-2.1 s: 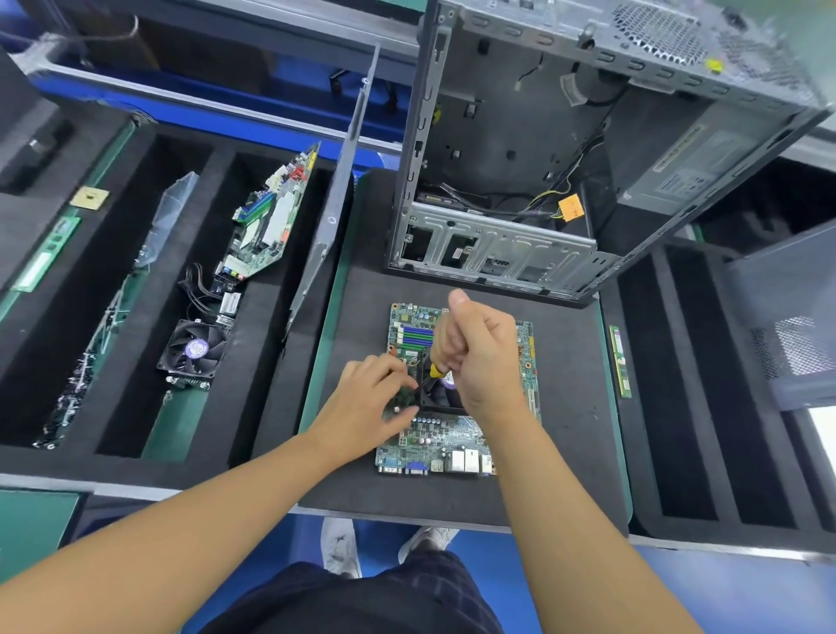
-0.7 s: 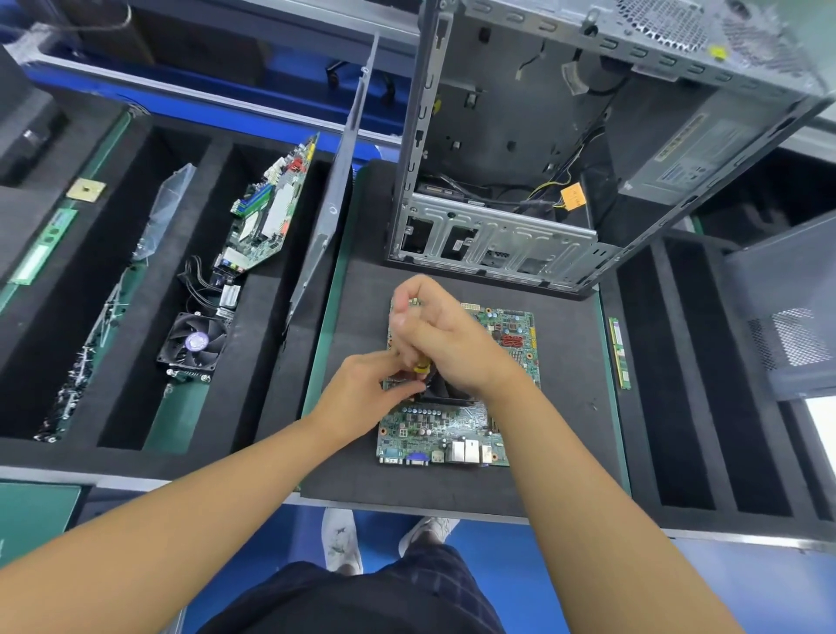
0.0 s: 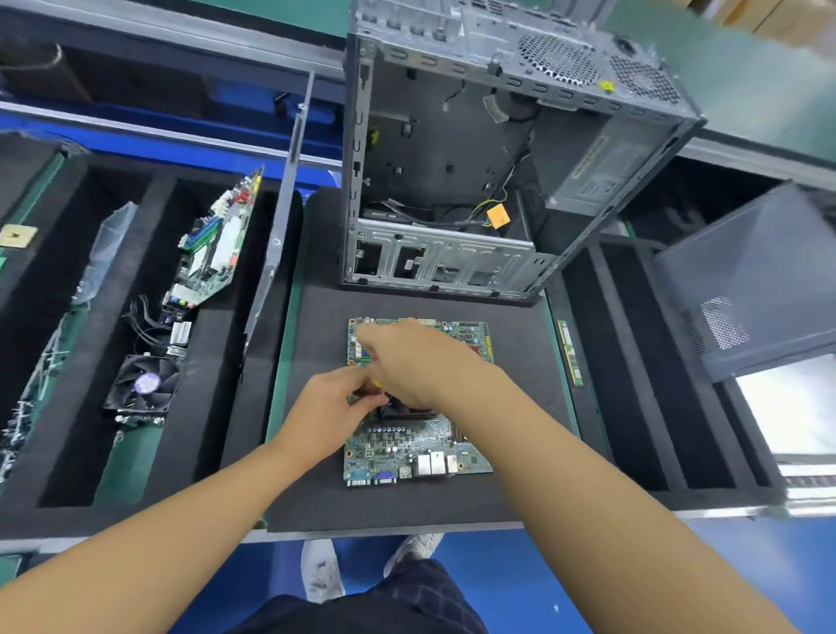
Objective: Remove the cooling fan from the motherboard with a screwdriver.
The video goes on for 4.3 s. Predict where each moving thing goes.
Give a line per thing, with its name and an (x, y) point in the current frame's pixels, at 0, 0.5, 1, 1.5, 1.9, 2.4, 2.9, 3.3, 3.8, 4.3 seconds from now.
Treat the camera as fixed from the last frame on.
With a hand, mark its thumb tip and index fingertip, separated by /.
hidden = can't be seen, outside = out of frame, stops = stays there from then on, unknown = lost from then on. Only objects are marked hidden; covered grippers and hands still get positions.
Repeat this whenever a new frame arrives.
yellow-handled screwdriver: (377, 383) (378, 382) (379, 385) (385, 379) (396, 382) (408, 389) (420, 380) (459, 375) (594, 368) (660, 382)
left hand: (377, 397)/(375, 394) (378, 396)/(373, 394) (382, 398)/(371, 397) (382, 396)/(368, 400) (394, 416)/(377, 393) (400, 413)/(379, 387) (398, 415)/(374, 391) (435, 418)/(428, 405) (548, 419)/(537, 384) (571, 429)/(583, 410)
right hand: (383, 361)/(380, 356) (396, 355)/(389, 349) (386, 368)/(375, 356) (401, 366)/(382, 352) (410, 371)/(409, 366) (416, 381)/(413, 375) (415, 369)/(423, 358) (453, 366)/(459, 351) (588, 352)/(601, 344) (661, 375)/(660, 362)

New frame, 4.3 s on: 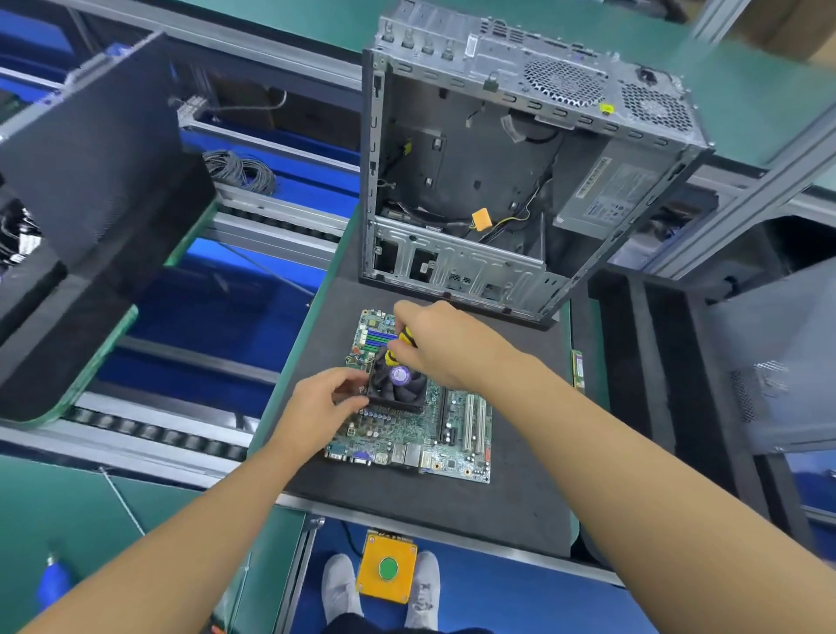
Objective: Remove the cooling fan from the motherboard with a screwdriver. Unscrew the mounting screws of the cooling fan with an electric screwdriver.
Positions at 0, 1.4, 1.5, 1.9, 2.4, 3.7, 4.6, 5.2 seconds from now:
yellow-handled screwdriver: (397, 350) (641, 389) (639, 391) (641, 393) (632, 446) (660, 447) (670, 464) (670, 464)
left hand: (361, 405)/(368, 384) (552, 443)/(523, 366) (551, 440)/(529, 369) (543, 438)/(535, 373) (549, 436)/(533, 369) (521, 429)/(522, 378) (442, 463)/(456, 450) (370, 566)/(379, 547)
right hand: (392, 340)/(409, 331) (634, 385)/(647, 377) (633, 387)/(649, 380) (641, 393)/(657, 382) (634, 466)/(641, 462) (657, 451)/(656, 457) (534, 440)/(524, 433) (436, 506)/(421, 515)

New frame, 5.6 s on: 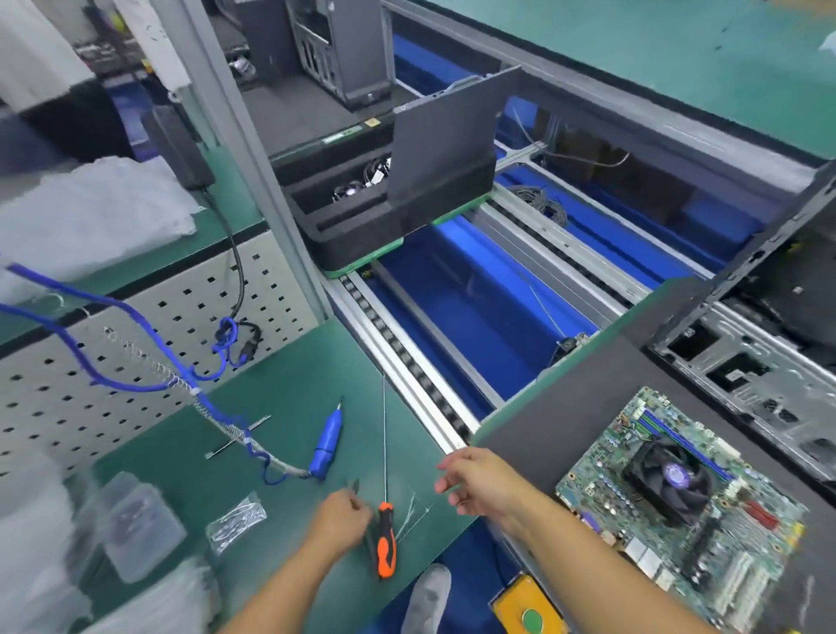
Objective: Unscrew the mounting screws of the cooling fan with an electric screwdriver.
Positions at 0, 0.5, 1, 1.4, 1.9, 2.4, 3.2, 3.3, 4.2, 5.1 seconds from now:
blue electric screwdriver: (328, 443) (328, 443) (322, 439) (353, 428) (464, 407) (545, 430) (640, 437) (685, 436) (727, 405) (706, 401)
left hand: (365, 506)/(364, 516) (311, 525)/(299, 522) (318, 469)/(316, 466) (335, 429)/(341, 432) (463, 370)/(460, 392) (543, 389)/(535, 412) (607, 421)/(630, 402) (623, 423)/(647, 409) (645, 481)/(653, 422) (639, 482)/(646, 424)
right hand: (455, 472)/(441, 470) (445, 494)/(432, 495) (441, 490)/(427, 499) (404, 467)/(391, 413) (446, 424)/(453, 408) (538, 414)/(514, 397) (644, 371)/(601, 403) (695, 380)/(651, 412) (763, 377)/(714, 399) (735, 372)/(689, 398)

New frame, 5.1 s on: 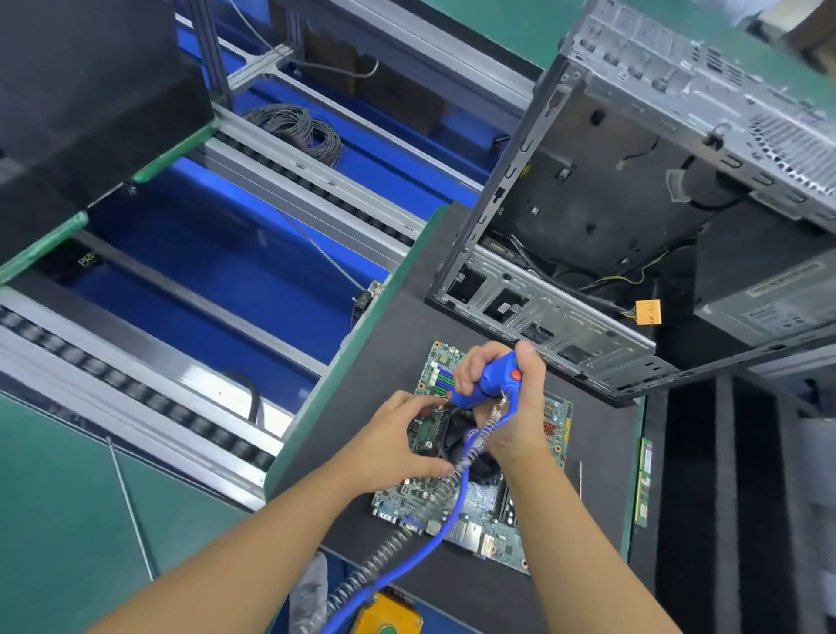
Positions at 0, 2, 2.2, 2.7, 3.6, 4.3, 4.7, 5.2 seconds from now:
blue electric screwdriver: (487, 384) (373, 379) (376, 382) (356, 386) (358, 383) (359, 386) (355, 385) (352, 385)
right hand: (507, 339)/(472, 379) (374, 338)/(346, 377) (376, 331)/(351, 378) (360, 342)/(338, 383) (357, 324)/(339, 379) (350, 343)/(333, 392) (339, 335)/(331, 388) (344, 331)/(334, 373)

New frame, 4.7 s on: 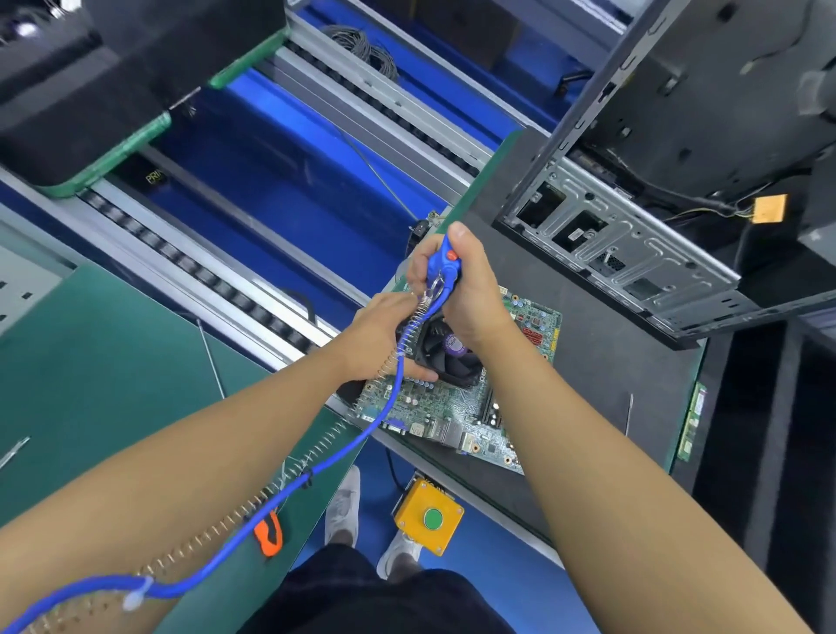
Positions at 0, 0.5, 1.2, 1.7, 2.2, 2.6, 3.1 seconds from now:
blue electric screwdriver: (441, 275) (438, 275) (437, 274) (442, 276) (441, 275) (440, 276) (458, 283)
right hand: (435, 221)/(415, 279) (437, 220)/(420, 263) (429, 223)/(414, 259) (444, 235)/(425, 261) (443, 235)/(422, 263) (446, 241)/(425, 264) (466, 231)/(437, 274)

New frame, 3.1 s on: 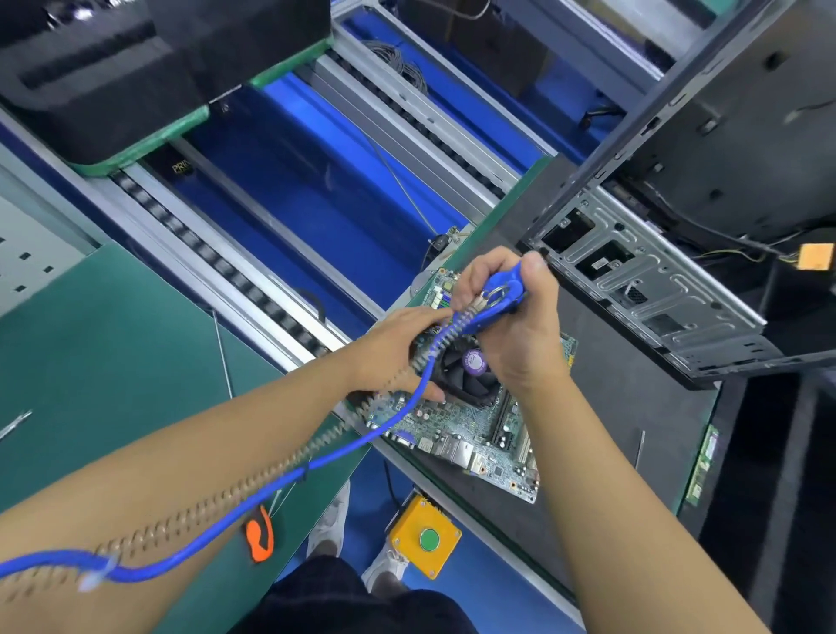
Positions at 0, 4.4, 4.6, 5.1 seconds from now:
blue electric screwdriver: (491, 299) (477, 327) (539, 316) (580, 334)
left hand: (450, 396)/(456, 314) (446, 395)/(451, 323) (469, 404)/(478, 305) (505, 413)/(503, 346)
right hand: (507, 248)/(469, 289) (493, 272)/(464, 308) (564, 267)/(522, 299) (605, 296)/(569, 311)

